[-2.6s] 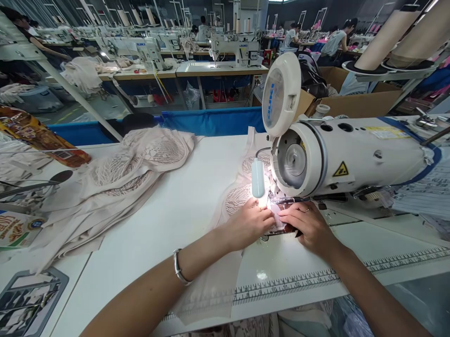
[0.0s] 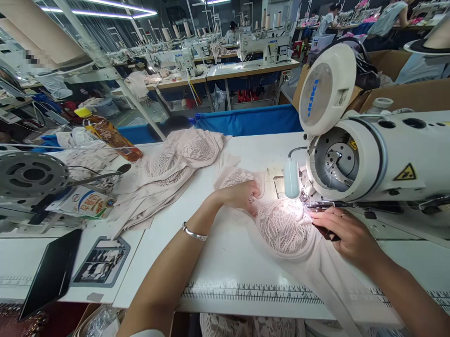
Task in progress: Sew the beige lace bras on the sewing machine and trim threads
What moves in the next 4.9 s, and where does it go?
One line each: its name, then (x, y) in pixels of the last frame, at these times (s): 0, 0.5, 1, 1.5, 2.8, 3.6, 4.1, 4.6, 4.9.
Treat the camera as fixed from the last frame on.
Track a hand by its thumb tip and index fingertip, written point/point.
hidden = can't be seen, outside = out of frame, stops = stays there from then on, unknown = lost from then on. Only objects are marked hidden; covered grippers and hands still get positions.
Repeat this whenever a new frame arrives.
beige lace bra: (274, 217) (272, 216) (270, 216) (266, 201) (263, 190) (258, 180) (258, 177) (252, 185) (263, 231)
orange thread snips: (329, 234) (328, 234) (329, 233) (325, 233) (329, 232) (330, 222) (324, 230) (318, 238) (313, 245)
left hand: (256, 217)/(252, 201) (252, 210)/(249, 194) (250, 208)/(250, 194) (261, 218)/(259, 203) (290, 221)/(302, 217) (288, 201)/(297, 202) (277, 193)/(290, 195) (271, 203)/(271, 191) (270, 268)/(270, 242)
right hand: (329, 223)/(308, 221) (326, 222)/(308, 221) (329, 222)/(309, 221) (337, 226)/(310, 221) (337, 226)/(308, 212) (330, 220)/(325, 215) unknown

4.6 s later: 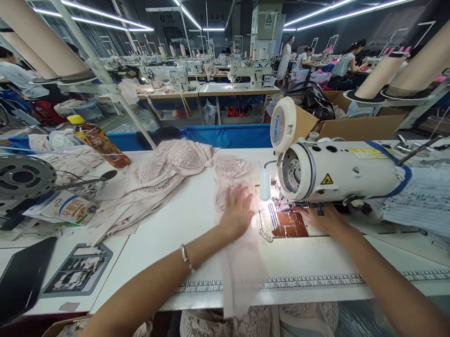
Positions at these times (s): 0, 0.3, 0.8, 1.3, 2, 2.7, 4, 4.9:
beige lace bra: (236, 192) (243, 232) outside outside outside outside outside outside
orange thread snips: (287, 236) (282, 240) (309, 319) outside outside (377, 335) outside outside
left hand: (251, 208)/(252, 197) (249, 265)/(249, 242) (254, 334)/(260, 325) outside outside (282, 329)/(251, 330) outside (280, 313)/(262, 335)
right hand: (298, 206)/(299, 207) (276, 237)/(271, 237) (297, 302)/(307, 326) outside outside (364, 330)/outside outside outside

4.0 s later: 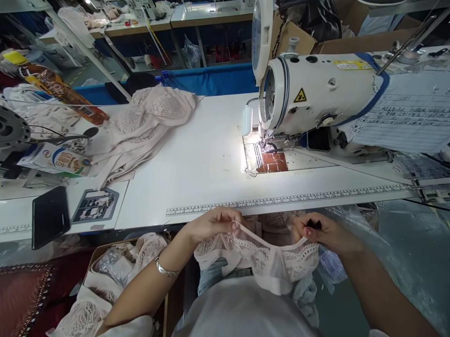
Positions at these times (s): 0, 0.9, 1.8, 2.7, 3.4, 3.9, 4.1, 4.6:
beige lace bra: (267, 260) (273, 265) (293, 251) (257, 203) (255, 207) (255, 195) (264, 195) (273, 185)
orange thread snips: (313, 226) (316, 217) (373, 261) (303, 207) (335, 188) (301, 227) (309, 221) (307, 216)
left hand: (242, 227)/(234, 235) (247, 205)/(236, 222) (242, 237)/(298, 238) (256, 217)/(253, 195) (238, 204)/(242, 192) (227, 200)/(236, 183) (212, 191)/(219, 183) (213, 185)/(224, 169)
right hand: (304, 228)/(313, 238) (309, 219)/(316, 234) (368, 278)/(343, 270) (278, 205)/(282, 215) (319, 183)/(313, 185) (301, 215)/(307, 200) (314, 206)/(328, 198) (310, 193)/(328, 200)

